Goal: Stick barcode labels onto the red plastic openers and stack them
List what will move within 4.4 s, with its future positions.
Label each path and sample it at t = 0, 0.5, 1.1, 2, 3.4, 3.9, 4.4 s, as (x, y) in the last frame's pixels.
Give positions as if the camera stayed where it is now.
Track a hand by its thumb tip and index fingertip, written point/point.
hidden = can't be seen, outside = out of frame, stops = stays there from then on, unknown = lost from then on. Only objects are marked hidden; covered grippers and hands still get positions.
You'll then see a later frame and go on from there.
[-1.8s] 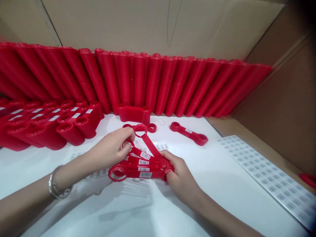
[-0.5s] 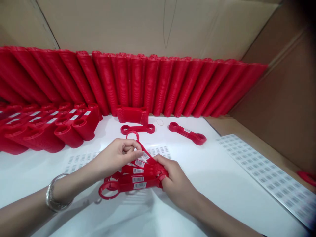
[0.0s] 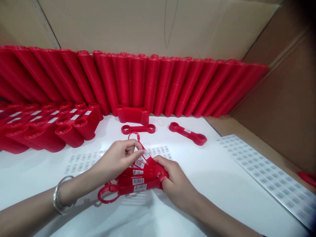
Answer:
bunch of red plastic openers: (138, 176) (138, 177) (145, 189) (141, 183) (190, 133) (195, 132) (195, 132)
bunch of red plastic openers: (138, 129) (138, 129) (138, 129) (138, 129) (137, 131) (131, 140) (148, 130)
strip of barcode labels: (91, 161) (91, 161) (91, 161) (91, 161) (91, 161) (91, 161) (103, 171)
left hand: (145, 150)/(141, 155) (143, 148)/(136, 137) (135, 220)/(141, 184) (141, 194)/(141, 188) (132, 136)/(132, 132) (118, 145)/(118, 143) (114, 154)/(120, 149)
right hand: (161, 178)/(152, 176) (161, 179)/(147, 176) (171, 184)/(160, 174) (155, 192)/(148, 184) (184, 130)/(183, 126) (144, 141)/(135, 141) (155, 145)/(151, 147)

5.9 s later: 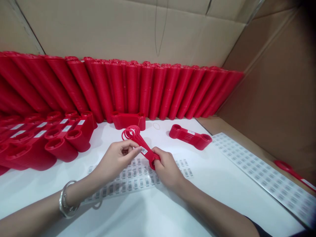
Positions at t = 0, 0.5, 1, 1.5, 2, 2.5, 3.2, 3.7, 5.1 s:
bunch of red plastic openers: (142, 147) (142, 148) (140, 153) (144, 149) (143, 162) (142, 165) (142, 167) (141, 165) (139, 165)
left hand: (143, 148)/(141, 154) (141, 150)/(138, 155) (136, 143)/(126, 129) (127, 143)/(129, 141) (135, 164)/(138, 163) (143, 152)/(139, 160) (142, 155)/(135, 159) (137, 146)/(130, 133) (131, 153)/(126, 160)
right hand: (156, 162)/(151, 164) (155, 163)/(150, 165) (153, 167)/(149, 169) (159, 161)/(153, 162) (159, 169)/(153, 169) (157, 168)/(151, 169) (157, 172)/(151, 173) stops

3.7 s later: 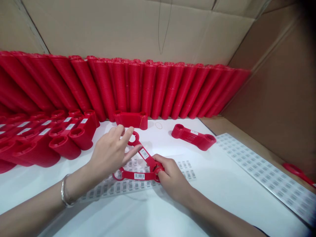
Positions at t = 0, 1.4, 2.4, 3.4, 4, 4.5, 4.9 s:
bunch of red plastic openers: (143, 165) (141, 165) (142, 166) (141, 170) (140, 169) (141, 167) (139, 170)
left hand: (140, 145)/(132, 132) (133, 152)/(128, 159) (135, 158)/(133, 164) (143, 155)/(138, 158) (135, 142)/(131, 133) (126, 149)/(127, 152) (131, 157)/(128, 163)

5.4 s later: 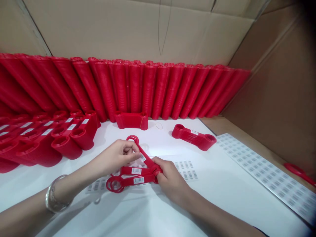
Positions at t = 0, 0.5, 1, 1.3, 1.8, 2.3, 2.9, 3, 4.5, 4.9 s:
left hand: (143, 154)/(137, 160) (144, 154)/(140, 160) (143, 153)/(133, 136) (136, 144)/(131, 138) (125, 145)/(130, 141) (128, 153)/(122, 162) (131, 155)/(126, 161) (135, 154)/(129, 161) (132, 144)/(131, 138) (126, 142)/(128, 140)

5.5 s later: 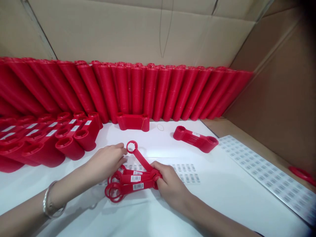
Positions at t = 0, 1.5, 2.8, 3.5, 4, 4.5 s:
left hand: (124, 155)/(124, 160) (145, 162)/(136, 162) (122, 152)/(120, 155) (135, 153)/(129, 159) (144, 159)/(141, 166) (143, 161)/(137, 165)

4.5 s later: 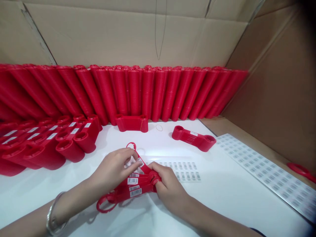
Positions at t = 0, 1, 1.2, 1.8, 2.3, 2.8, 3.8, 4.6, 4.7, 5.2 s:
bunch of red plastic openers: (194, 136) (194, 136) (194, 136) (194, 136) (194, 136) (194, 136) (162, 135) (143, 139) stops
bunch of red plastic openers: (135, 181) (140, 216) (141, 218) (140, 219) (141, 219) (158, 184) (160, 131) (141, 134) stops
stack of labeled red openers: (193, 141) (193, 141) (193, 141) (193, 141) (193, 141) (193, 141) (162, 140) (143, 144) stops
thin rubber band: (159, 128) (159, 128) (159, 128) (159, 128) (159, 128) (159, 128) hidden hidden hidden (164, 115)
left hand: (142, 161)/(135, 165) (125, 212)/(135, 194) outside/(128, 232) outside/(132, 219) (123, 228)/(128, 224) (162, 198)/(157, 186) (150, 138)/(154, 131) (133, 128)/(132, 130) stops
right hand: (157, 183)/(146, 181) (170, 202)/(157, 199) (170, 203)/(158, 201) (168, 204)/(158, 205) outside/(151, 218) (175, 187)/(169, 186) (170, 140)/(169, 137) (157, 126)/(158, 125) (158, 125)/(159, 125) (167, 113)/(164, 110)

